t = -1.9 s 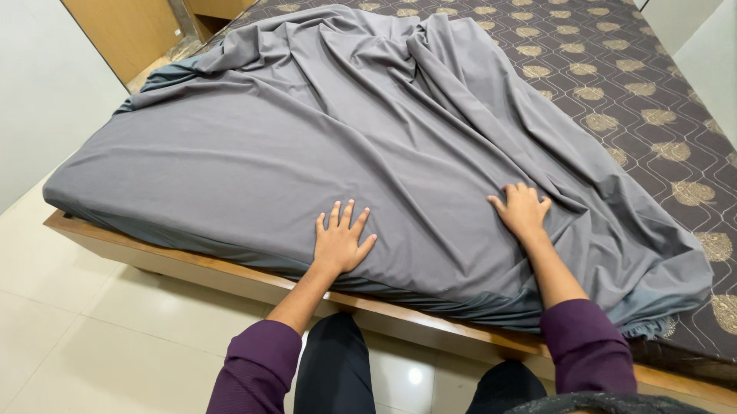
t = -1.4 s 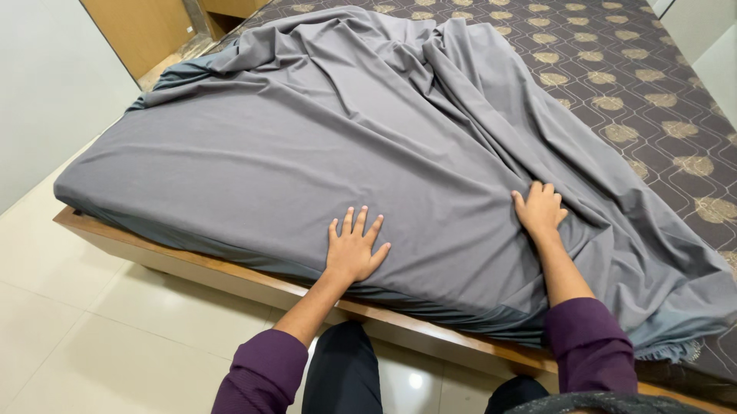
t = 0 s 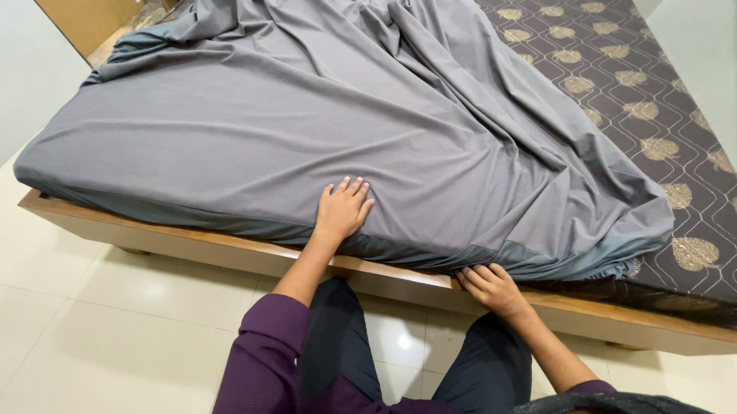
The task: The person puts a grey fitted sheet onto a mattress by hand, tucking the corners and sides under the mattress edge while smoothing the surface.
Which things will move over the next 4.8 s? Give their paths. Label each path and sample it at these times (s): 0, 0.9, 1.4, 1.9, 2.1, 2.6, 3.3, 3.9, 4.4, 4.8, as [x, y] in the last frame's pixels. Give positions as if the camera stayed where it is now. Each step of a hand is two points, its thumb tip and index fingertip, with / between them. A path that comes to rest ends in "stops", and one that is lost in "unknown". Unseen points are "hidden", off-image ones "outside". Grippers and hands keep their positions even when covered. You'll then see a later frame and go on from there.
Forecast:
left hand: [372, 200]/[366, 184] [376, 273]/[379, 264] [367, 271]/[374, 260] [376, 283]/[376, 270] [373, 282]/[373, 266] [364, 263]/[366, 254] [392, 275]/[398, 262] [389, 277]/[392, 266] [364, 272]/[361, 263] [365, 279]/[359, 259]
right hand: [470, 284]/[458, 270] [503, 299]/[497, 284] [426, 297]/[425, 274] [442, 296]/[456, 278] [450, 298]/[467, 284] [482, 293]/[477, 281] [529, 300]/[529, 290] [428, 285]/[416, 270] [455, 288]/[442, 273] [423, 294]/[439, 273]

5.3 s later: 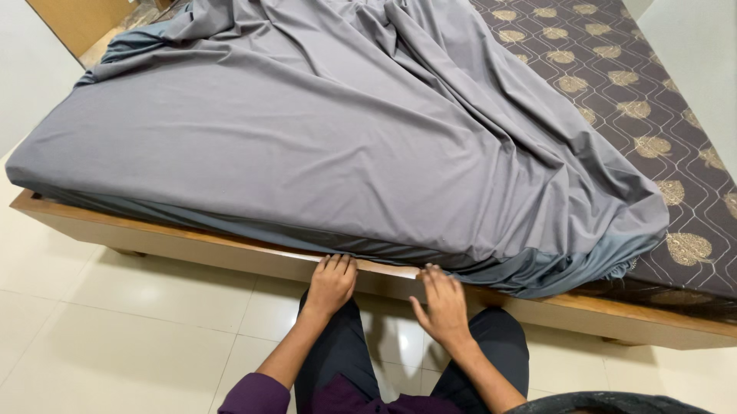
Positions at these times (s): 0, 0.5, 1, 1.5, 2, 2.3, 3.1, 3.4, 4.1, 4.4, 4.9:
left hand: [357, 274]/[350, 258] [360, 275]/[347, 258] [311, 270]/[293, 249] [293, 262]/[285, 246] [273, 252]/[252, 238] [264, 250]/[255, 227] [217, 240]/[217, 222] [205, 249]/[200, 220] [340, 219]/[334, 193] [347, 220]/[341, 190] [353, 223]/[345, 191]
right hand: [412, 297]/[425, 270] [397, 285]/[414, 264] [341, 297]/[351, 257] [328, 285]/[337, 250] [289, 282]/[298, 242] [294, 283]/[296, 238] [290, 287]/[291, 242] [288, 289]/[290, 243] [308, 274]/[312, 248] [358, 282]/[369, 254] [424, 285]/[438, 261]

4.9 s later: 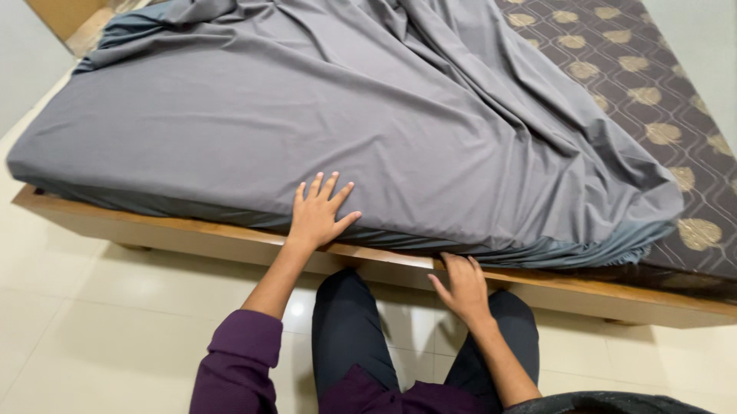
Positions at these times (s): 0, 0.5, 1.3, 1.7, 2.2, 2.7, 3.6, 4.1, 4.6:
grey fitted sheet: [359, 121] [372, 109] [380, 106] [384, 101] [382, 105] [361, 101] [378, 107] [417, 112] [435, 113]
left hand: [358, 215]/[350, 182] [413, 218]/[398, 192] [441, 208]/[435, 183] [443, 206]/[436, 182] [449, 194]/[427, 180] [480, 196]/[463, 168] [484, 193]/[467, 165] [478, 191]/[463, 163] [479, 190]/[463, 161]
right hand: [431, 276]/[445, 252] [439, 291]/[454, 258] [455, 281]/[469, 264] [476, 276]/[483, 265] [629, 206]/[647, 211] [559, 188]/[563, 178] [589, 144]/[594, 129] [668, 169]/[698, 153] outside

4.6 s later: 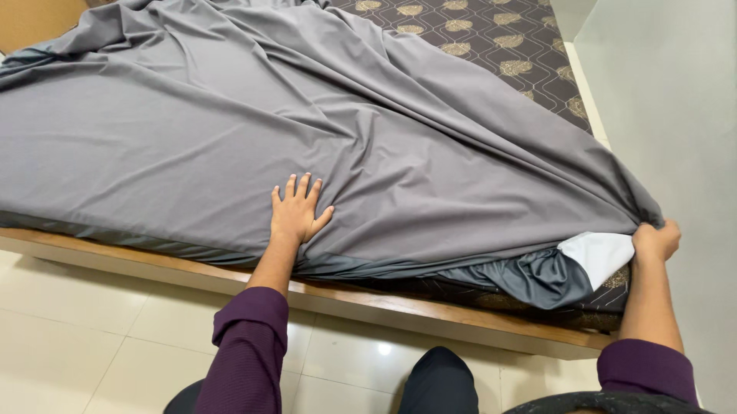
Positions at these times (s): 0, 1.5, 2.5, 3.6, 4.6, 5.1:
right hand: [656, 215]/[666, 214] [444, 285]/[440, 279] [535, 321]/[550, 309] [628, 246]/[638, 256] [582, 275]/[591, 282] [586, 273]/[604, 270]

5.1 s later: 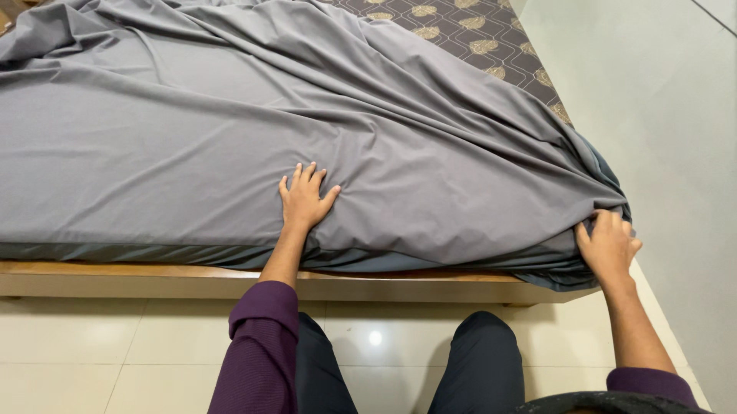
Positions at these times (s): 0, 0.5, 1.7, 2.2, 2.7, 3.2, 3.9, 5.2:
grey fitted sheet: [276, 132] [277, 129] [293, 128] [291, 125] [281, 129] [285, 125] [271, 129] [269, 139]
left hand: [338, 189]/[322, 170] [341, 190]/[330, 166] [324, 187]/[315, 162] [325, 186]/[317, 159] [322, 182]/[312, 160] [246, 176]/[231, 159] [304, 190]/[293, 168] [290, 271]/[289, 263]
right hand: [579, 224]/[593, 218] [562, 207]/[573, 205] [492, 169]/[498, 165] [480, 165]/[482, 163] [444, 164]/[467, 145] [439, 176]/[455, 149] [457, 169]/[469, 154] [335, 289]/[332, 265]

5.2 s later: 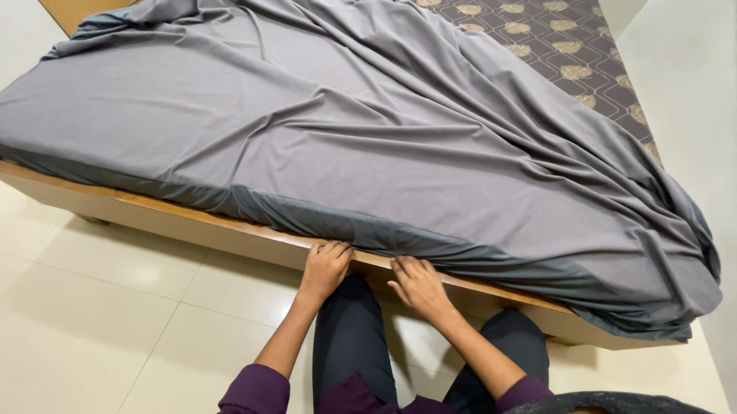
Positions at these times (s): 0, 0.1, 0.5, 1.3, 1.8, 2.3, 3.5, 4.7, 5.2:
left hand: [350, 258]/[350, 250] [348, 258]/[347, 250] [355, 270]/[350, 251] [372, 283]/[370, 258] [400, 276]/[406, 263] [408, 274]/[418, 261] [407, 294]/[412, 271] [398, 291]/[401, 268] [344, 266]/[339, 253]
right hand: [391, 285]/[391, 261] [398, 285]/[401, 260] [400, 282]/[418, 266] [439, 292]/[460, 290] [489, 292]/[480, 271] [503, 294]/[495, 281] [481, 304]/[509, 297] [433, 300]/[459, 277] [452, 304]/[460, 284]

